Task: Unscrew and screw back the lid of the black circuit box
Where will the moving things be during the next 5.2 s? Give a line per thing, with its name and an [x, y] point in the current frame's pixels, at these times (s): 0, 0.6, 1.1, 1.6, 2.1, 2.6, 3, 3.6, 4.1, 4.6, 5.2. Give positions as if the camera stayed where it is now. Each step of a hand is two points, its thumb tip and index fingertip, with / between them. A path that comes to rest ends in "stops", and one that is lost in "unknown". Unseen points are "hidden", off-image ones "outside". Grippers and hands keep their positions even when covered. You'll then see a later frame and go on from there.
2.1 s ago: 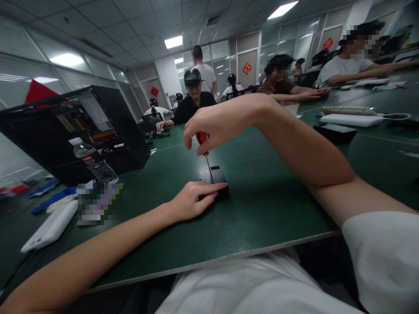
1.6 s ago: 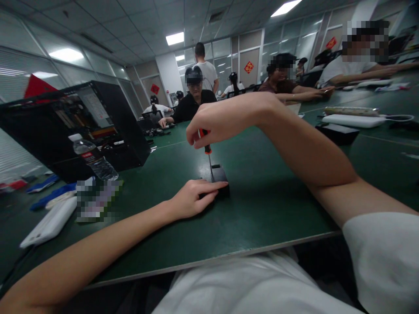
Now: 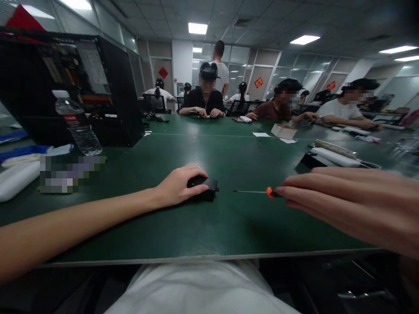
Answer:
orange and black screwdriver: [271, 193] [259, 192] [250, 191] [255, 180] [252, 182] [240, 176] [233, 173] [217, 169] [211, 171] [219, 176] [215, 174]
left hand: [208, 187]/[207, 180] [209, 192]/[209, 180] [209, 193]/[209, 182] [209, 193]/[209, 181] [209, 193]/[210, 181] [209, 193]/[209, 181] [208, 193]/[208, 183] [208, 192]/[207, 182] [206, 191]/[207, 174] [192, 187]/[194, 176] [194, 186]/[195, 175]

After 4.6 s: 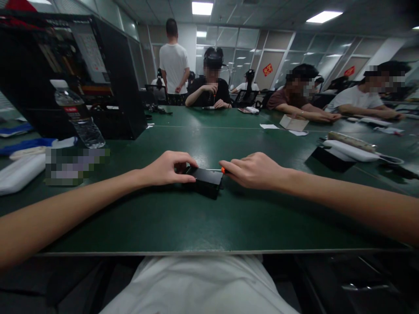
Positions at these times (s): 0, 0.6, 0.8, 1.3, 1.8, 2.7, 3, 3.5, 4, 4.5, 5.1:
orange and black screwdriver: [223, 170] [219, 168] [220, 169] [222, 167] [222, 171] [224, 172] [216, 174] [214, 172] [215, 172] [216, 172] [219, 173]
right hand: [227, 173]/[223, 168] [224, 171]/[218, 167] [226, 172]/[220, 167] [229, 172]/[221, 167] [223, 179]/[219, 178] [224, 183]/[220, 168] [219, 185]/[213, 175] [218, 180]/[210, 170] stops

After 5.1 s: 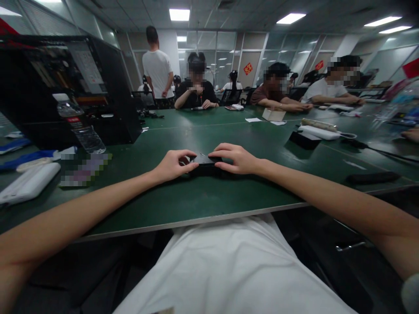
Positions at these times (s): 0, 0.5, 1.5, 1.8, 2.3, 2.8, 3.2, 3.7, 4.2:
orange and black screwdriver: [213, 160] [227, 166] stops
left hand: [199, 166]/[197, 159] [195, 158]/[195, 162] [192, 153]/[191, 162] [192, 153]/[190, 162] [191, 153]/[187, 164] stops
right hand: [216, 167]/[208, 158] [216, 158]/[212, 161] [213, 151]/[219, 161] [212, 153]/[218, 161] [214, 153]/[215, 159] [215, 153]/[217, 160] stops

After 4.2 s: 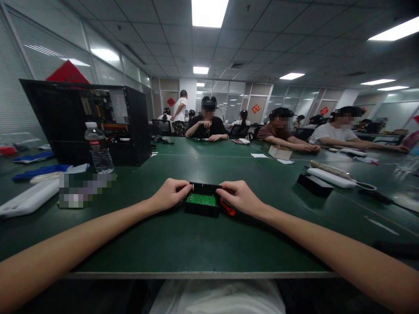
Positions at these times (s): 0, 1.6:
black circuit box: [202, 205] [349, 196]
left hand: [193, 187]/[187, 197] [190, 177]/[190, 182]
right hand: [216, 191]/[219, 198] [336, 188]/[342, 186]

